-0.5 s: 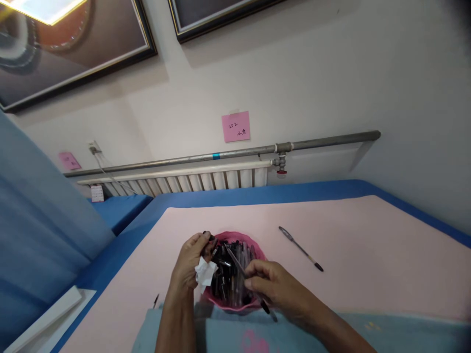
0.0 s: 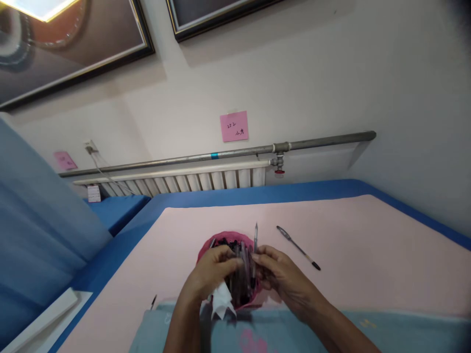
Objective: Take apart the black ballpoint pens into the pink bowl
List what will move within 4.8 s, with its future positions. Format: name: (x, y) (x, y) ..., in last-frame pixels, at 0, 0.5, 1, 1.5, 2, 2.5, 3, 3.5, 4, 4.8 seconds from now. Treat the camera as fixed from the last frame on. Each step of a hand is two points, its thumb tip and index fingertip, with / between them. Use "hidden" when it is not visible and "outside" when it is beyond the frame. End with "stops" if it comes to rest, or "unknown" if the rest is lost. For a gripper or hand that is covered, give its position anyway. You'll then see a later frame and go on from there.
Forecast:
black ballpoint pen with clear barrel: (255, 250) (262, 245) (264, 245) (266, 243) (248, 263) (242, 275) (245, 269) hidden hidden hidden
black ballpoint pen with clear barrel: (299, 248) (299, 248) (299, 248) (299, 248) (299, 248) (299, 248) (299, 248) (299, 248) (295, 245) (256, 277)
crumpled white tissue: (222, 301) (233, 313) (235, 311) (227, 303) (223, 294) (220, 284) (189, 262) (216, 269) (215, 277) (199, 279)
left hand: (242, 259)/(235, 263) (252, 265)/(248, 277) (254, 262)/(250, 275) (239, 253)/(233, 267) (235, 244)/(234, 255) (234, 241)/(227, 246) (192, 229)/(189, 237) (217, 237)/(213, 245) (218, 242)/(214, 251) (214, 239)/(208, 246)
right hand: (251, 255)/(257, 259) (257, 247)/(259, 252) (257, 246)/(259, 251) (260, 245)/(262, 249) (247, 267)/(254, 271) (242, 283)/(245, 284) (260, 281)/(256, 288) (252, 267)/(253, 268) (304, 250)/(298, 253) (259, 281)/(257, 280)

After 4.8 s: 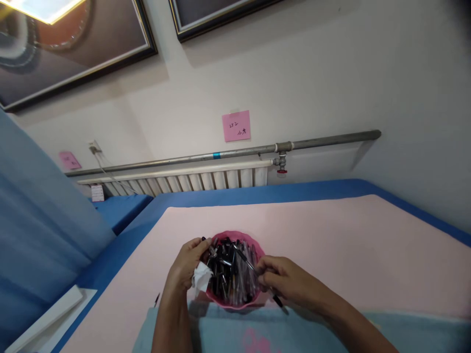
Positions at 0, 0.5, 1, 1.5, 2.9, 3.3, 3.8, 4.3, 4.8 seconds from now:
black ballpoint pen with clear barrel: (259, 277) (252, 275) (250, 274) (250, 276) (250, 281) (258, 274) (251, 277) (245, 278) (264, 248)
crumpled white tissue: (202, 277) (221, 286) (222, 283) (222, 281) (218, 281) (207, 277) (218, 288) (209, 275) (223, 294)
left hand: (217, 238)/(211, 245) (237, 243)/(235, 246) (235, 239)/(234, 242) (234, 237)/(231, 242) (232, 238)/(227, 244) (219, 237)/(210, 248) (234, 243)/(228, 252) (220, 234)/(216, 241) (240, 255)/(236, 258)
right hand: (262, 281)/(259, 280) (255, 277)/(255, 275) (251, 281)/(256, 276) (245, 276)/(251, 279) (247, 280)/(251, 277) (255, 277)/(257, 271) (251, 274)/(253, 272) (249, 285)/(250, 282) (257, 253)/(263, 256)

